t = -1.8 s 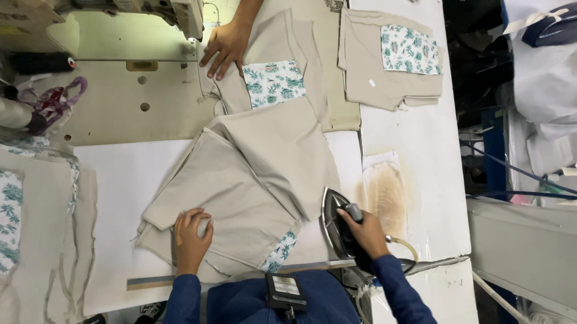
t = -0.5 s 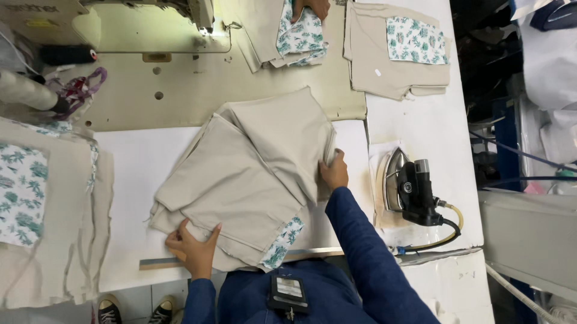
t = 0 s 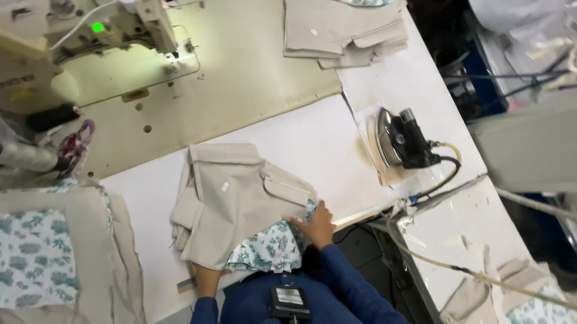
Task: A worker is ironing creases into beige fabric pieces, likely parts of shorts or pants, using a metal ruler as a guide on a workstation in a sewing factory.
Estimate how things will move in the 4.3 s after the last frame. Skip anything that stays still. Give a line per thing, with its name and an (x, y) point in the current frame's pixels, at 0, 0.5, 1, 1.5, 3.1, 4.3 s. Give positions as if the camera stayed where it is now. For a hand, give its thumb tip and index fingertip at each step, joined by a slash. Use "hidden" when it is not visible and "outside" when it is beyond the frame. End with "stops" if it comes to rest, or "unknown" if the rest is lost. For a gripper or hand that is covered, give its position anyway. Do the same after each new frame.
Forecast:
beige shorts with floral pockets: (242, 209) (372, 271) outside (505, 294) hidden hidden
beige shorts with floral pockets: (59, 257) hidden hidden hidden (67, 264) (231, 238)
left hand: (230, 253)/(199, 237) (242, 238)/(241, 233) (260, 219)/(262, 215) (246, 215)/(247, 208) outside/(115, 310) outside/(149, 309)
right hand: (287, 224)/(315, 211) outside/(386, 315) outside (439, 278)/(461, 286) (160, 185)/(162, 191) (341, 248)/(350, 234)

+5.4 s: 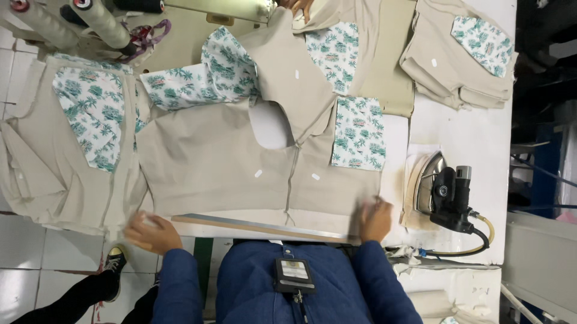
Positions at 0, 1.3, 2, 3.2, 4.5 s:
black steam iron: (444, 193) (444, 193) (440, 191) (341, 224) (298, 217)
long metal ruler: (266, 229) (256, 196) (264, 199) (279, 198) (279, 199)
left hand: (147, 219)/(143, 219) (347, 220)/(347, 217) (352, 217)/(353, 216) (297, 211)/(294, 209) (256, 209)/(253, 208)
right hand: (365, 208)/(377, 201) (359, 226)/(368, 214) (452, 171)/(449, 180) (325, 236)/(336, 231) (282, 234)/(302, 230)

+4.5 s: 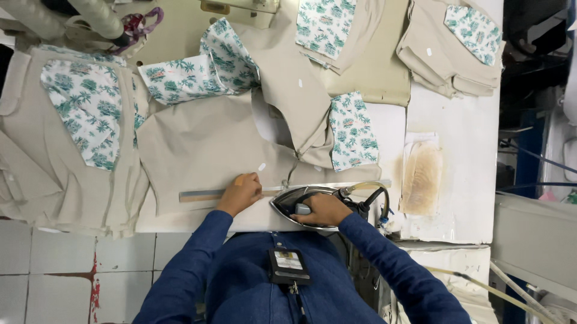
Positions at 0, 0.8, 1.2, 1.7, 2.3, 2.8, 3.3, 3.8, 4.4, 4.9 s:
black steam iron: (307, 207) (259, 211) (229, 205) (215, 205) (174, 205) (265, 202) (422, 203) (426, 190) stops
beige shorts with floral pockets: (257, 135) (257, 135) (257, 135) (257, 135) (257, 135) (257, 135) (257, 135) (257, 135) (276, 135) (246, 123)
left hand: (263, 202)/(259, 200) (225, 205)/(220, 206) (175, 210)/(171, 212) (167, 210)/(164, 212) (106, 257)/(103, 258) (223, 186)/(224, 181) (274, 195)/(270, 195) (196, 117)/(160, 79) (227, 156)/(223, 142) (213, 154)/(208, 149)
right hand: (292, 224)/(310, 219) (244, 231)/(262, 225) (211, 224)/(231, 219) (198, 228)/(219, 218) (150, 234)/(173, 223) (247, 214)/(261, 205) (439, 177)/(429, 200) (438, 167)/(464, 161) (250, 104)/(242, 93) (234, 149)/(227, 145)

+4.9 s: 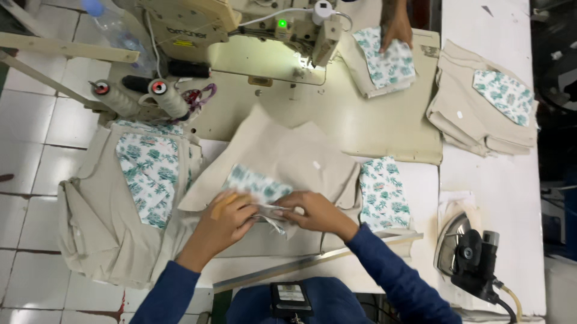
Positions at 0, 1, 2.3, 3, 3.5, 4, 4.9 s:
long metal ruler: (320, 259) (320, 259) (320, 259) (320, 259) (322, 295) (344, 259) (368, 251)
beige shorts with floral pockets: (288, 189) (341, 176) (315, 174) (314, 203) stops
left hand: (260, 224)/(257, 219) (287, 175)/(278, 154) (247, 228)/(240, 234) (214, 246)/(204, 241) (281, 279)/(274, 275) (307, 245)/(301, 239) (396, 259)/(403, 259)
right hand: (280, 219)/(273, 214) (485, 306)/(474, 262) (403, 215)/(418, 206) (383, 252)/(382, 242) (328, 283)/(331, 275) (407, 254)/(406, 248) (415, 258)/(414, 249)

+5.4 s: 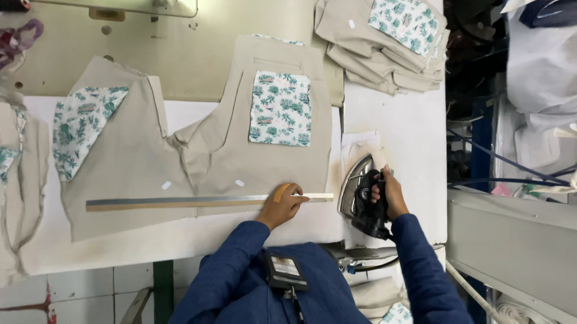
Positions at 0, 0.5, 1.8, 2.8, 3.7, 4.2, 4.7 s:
black steam iron: (363, 195) (342, 213) (254, 221) (213, 220) (160, 228) (154, 230) (148, 234)
long metal ruler: (209, 202) (208, 202) (206, 204) (200, 205) (191, 204) (163, 212) (163, 212)
left hand: (300, 206)/(306, 206) (302, 207)/(306, 206) (201, 220)/(198, 218) (168, 221)/(162, 223) (121, 232)/(118, 227) (81, 232)/(85, 230) (103, 234)/(97, 235)
right hand: (387, 171)/(375, 184) (331, 228)/(339, 225) (232, 236)/(245, 228) (188, 243)/(208, 232) (129, 253)/(159, 243) (120, 253)/(148, 240) (118, 263)/(145, 249)

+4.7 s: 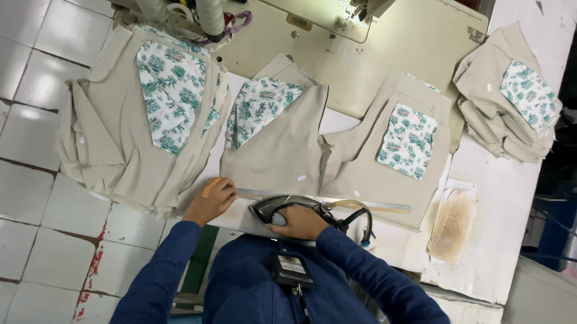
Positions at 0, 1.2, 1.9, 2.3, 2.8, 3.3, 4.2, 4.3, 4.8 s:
black steam iron: (287, 214) (224, 197) (418, 253) (464, 242) stops
long metal ruler: (311, 201) (311, 198) (305, 198) (318, 190) (295, 223) (300, 225) stops
left hand: (239, 201)/(233, 201) (163, 185)/(169, 181) (307, 202)/(303, 202) (320, 204)/(317, 193) (310, 242)/(312, 224) (288, 189)/(285, 186) (283, 190)/(285, 188) stops
right hand: (267, 233)/(279, 227) (193, 215)/(211, 213) (426, 235)/(420, 254) (483, 223)/(467, 238) (368, 198)/(369, 196) (349, 197)/(351, 196) (367, 198)/(366, 198) (383, 200)/(383, 201) (296, 187)/(299, 185)

